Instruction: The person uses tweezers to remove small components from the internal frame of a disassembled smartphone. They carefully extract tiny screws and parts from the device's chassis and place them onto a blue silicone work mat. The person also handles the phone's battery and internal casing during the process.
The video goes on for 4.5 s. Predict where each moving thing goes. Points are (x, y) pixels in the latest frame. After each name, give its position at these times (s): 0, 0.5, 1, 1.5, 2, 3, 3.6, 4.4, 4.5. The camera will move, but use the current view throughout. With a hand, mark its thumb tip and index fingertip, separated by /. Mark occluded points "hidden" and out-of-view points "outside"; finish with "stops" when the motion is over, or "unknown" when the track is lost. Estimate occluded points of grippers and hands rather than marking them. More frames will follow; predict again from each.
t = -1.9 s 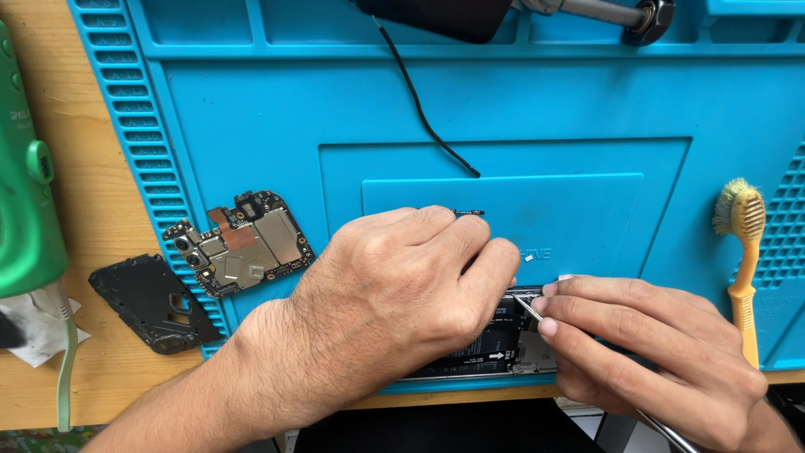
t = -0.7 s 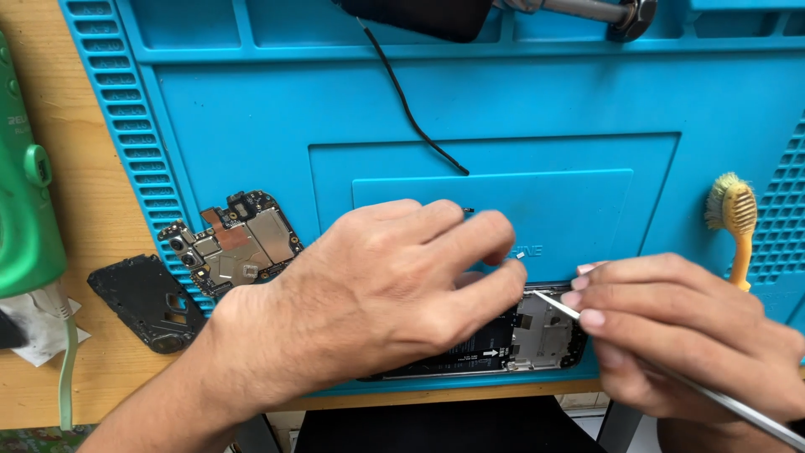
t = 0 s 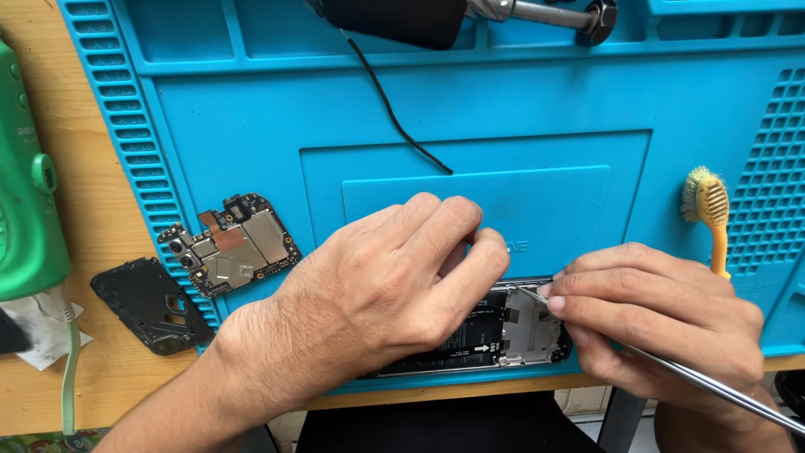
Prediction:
metal tweezers: (664, 362) (654, 365) (623, 376) (628, 371) (682, 367) (639, 373) (684, 346) (672, 124) (664, 131)
opened smartphone chassis with battery: (463, 327) (463, 327) (463, 327) (463, 327) (463, 327) (463, 327) (463, 327) (442, 343) (379, 366)
left hand: (459, 226)/(466, 255) (476, 233)/(470, 270) (484, 233)/(477, 266) (470, 218)/(474, 267) (500, 229)/(484, 241) (505, 238)/(483, 245) (512, 248)/(481, 249) (450, 425)/(416, 339) outside/(344, 362)
right hand: (561, 311)/(551, 304) (562, 320)/(548, 306) (559, 334)/(543, 314) (552, 329)/(541, 307) (595, 327)/(581, 307) (571, 338)/(570, 317) (599, 318)/(582, 299) (654, 201)/(702, 223) (644, 212)/(707, 232)

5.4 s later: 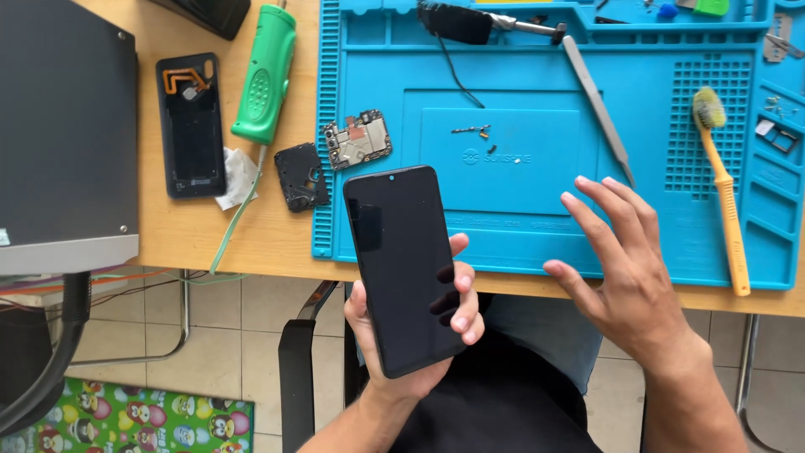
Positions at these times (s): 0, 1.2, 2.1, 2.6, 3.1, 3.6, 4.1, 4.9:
opened smartphone chassis with battery: (405, 271) (346, 346) (552, 417) (544, 406) (543, 405) (536, 398) (526, 397) (537, 375)
left hand: (361, 282)/(462, 239) (368, 366)/(363, 280) (513, 385)/(528, 352) (502, 366)/(508, 359) (499, 358)/(491, 364) (520, 371)/(510, 347) (512, 364)/(483, 364) (488, 356)/(503, 320)
right hand: (545, 265)/(563, 201) (453, 437)/(419, 322) (560, 434)/(552, 370) (543, 433)/(536, 375) (542, 424)/(527, 373) (549, 402)/(515, 373) (539, 404)/(508, 386) (546, 384)/(505, 396)

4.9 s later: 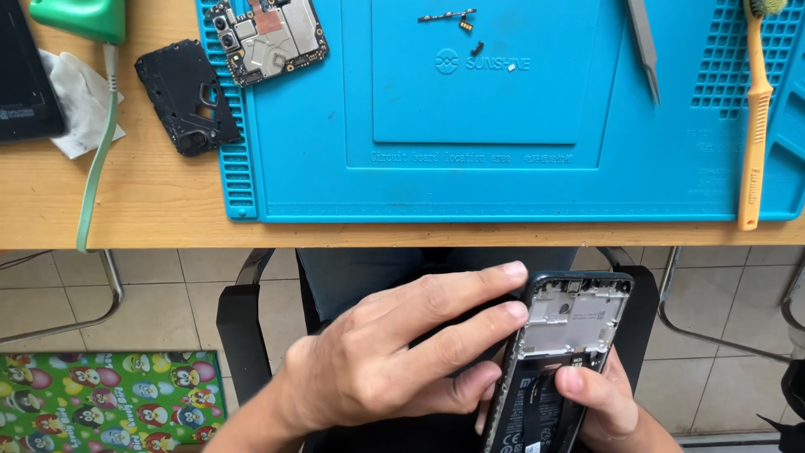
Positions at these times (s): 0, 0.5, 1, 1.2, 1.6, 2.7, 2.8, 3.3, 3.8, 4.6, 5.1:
metal tweezers: (639, 23) (639, 23) (639, 23) (639, 23) (639, 23) (639, 23) (639, 23) (639, 23) (639, 23) (639, 23) outside
opened smartphone chassis with battery: (551, 375) (547, 377) (544, 371) (546, 362) (595, 325) outside outside (682, 330) (704, 364) (619, 322) (489, 168)
left hand: (491, 366)/(510, 313) (490, 370)/(506, 315) (490, 346)/(500, 314) (491, 347)/(500, 305) (469, 311)/(472, 250) (463, 175)/(468, 104) (461, 179)/(471, 121) (542, 76)/(542, 82) (503, 60)/(527, 42) (609, 369)/(598, 258) (441, 245)/(497, 87)
right hand: (556, 375)/(497, 379) (550, 374)/(490, 338) (546, 372)/(487, 383) (551, 364)/(487, 374) (599, 341)/(561, 275) outside outside (706, 334)/(705, 264) (724, 370)/(716, 293) (609, 351)/(614, 263) (648, 39)/(703, 10)

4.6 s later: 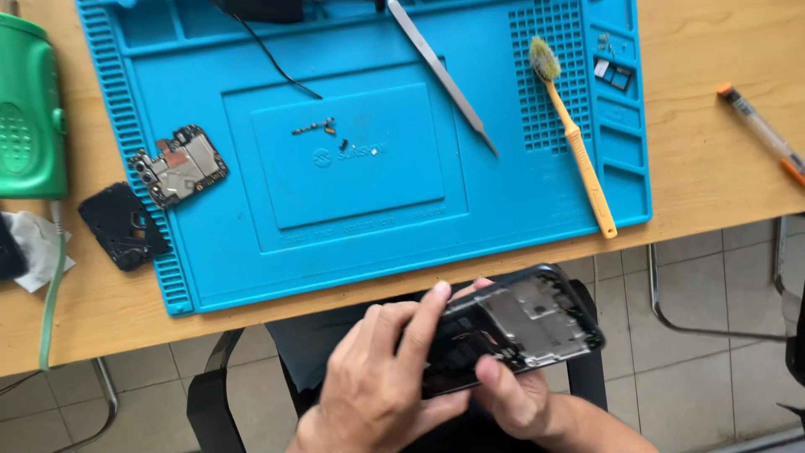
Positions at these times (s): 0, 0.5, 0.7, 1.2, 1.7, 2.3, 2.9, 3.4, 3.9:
metal tweezers: (443, 78) (434, 63) (441, 70) (461, 138) (453, 140) (455, 148) (445, 147) stops
opened smartphone chassis with battery: (484, 337) (359, 231) (358, 229) (329, 192) stops
left hand: (481, 380)/(440, 289) (344, 300)/(339, 173) (344, 296)/(335, 178) (309, 214)/(332, 180) (318, 208)/(336, 181) (317, 211)/(337, 181) (322, 209)/(337, 180) stops
right hand: (487, 365)/(486, 286) (463, 112)/(490, 86) (482, 98)/(496, 91) (450, 177)/(464, 155) (440, 187)/(446, 162) (444, 195)/(454, 169) (441, 198)/(440, 168) (440, 192)/(450, 170) (437, 192)/(445, 173)

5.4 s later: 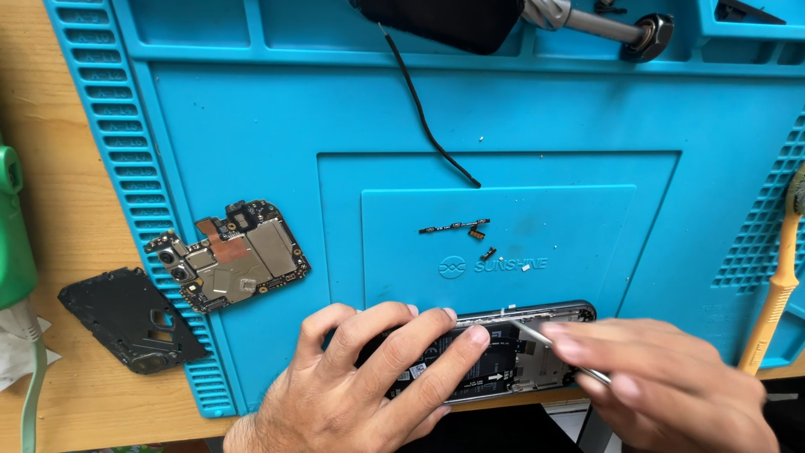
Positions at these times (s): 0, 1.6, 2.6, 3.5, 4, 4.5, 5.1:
metal tweezers: (616, 384) (704, 247) (704, 247) (704, 247) (704, 247) (704, 247) outside
opened smartphone chassis with battery: (475, 356) outside outside outside outside (486, 449) (450, 381)
left hand: (464, 399)/(478, 333) outside outside outside outside outside/(463, 444) (425, 438)/(442, 363)
right hand: (587, 390)/(604, 364) outside outside outside outside/(698, 405) outside outside/(771, 343)

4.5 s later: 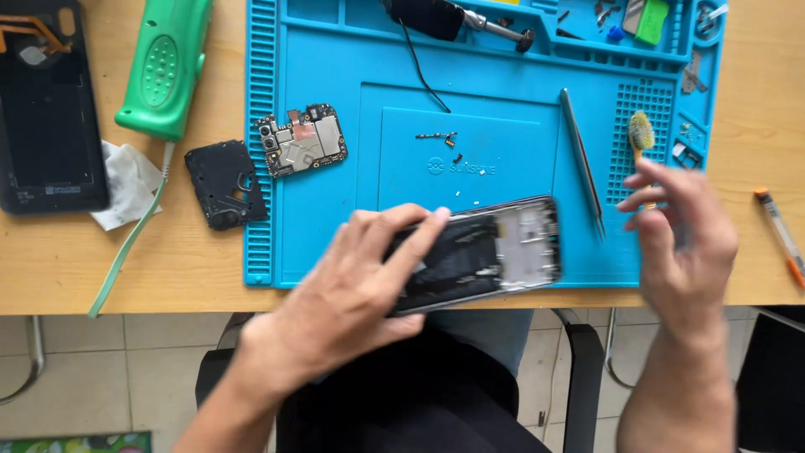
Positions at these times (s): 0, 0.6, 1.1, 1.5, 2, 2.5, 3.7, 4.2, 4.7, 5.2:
metal tweezers: (582, 160) (641, 208) (562, 219) (556, 221) (549, 223) (553, 227) (509, 266) (538, 229) (539, 225) (533, 223)
opened smartphone chassis with battery: (459, 258) (435, 236) (435, 225) (433, 225) (434, 223) (435, 223) (438, 214) (438, 215) (437, 233) (436, 215)
left hand: (421, 320)/(443, 213) (418, 286)/(430, 213) (436, 247)/(440, 207) (434, 245)/(438, 207) (433, 244)/(439, 206) (432, 241)/(438, 205) (448, 163)/(445, 187) (441, 158)/(439, 189) (434, 183)/(442, 192) (439, 160)/(439, 181)
right hand: (648, 216)/(631, 174) (655, 210)/(627, 210) (530, 225)/(550, 207) (526, 226)/(542, 210) (521, 229)/(540, 217) (524, 230)/(533, 216) (504, 268)/(485, 236) (517, 234)/(522, 219) stops

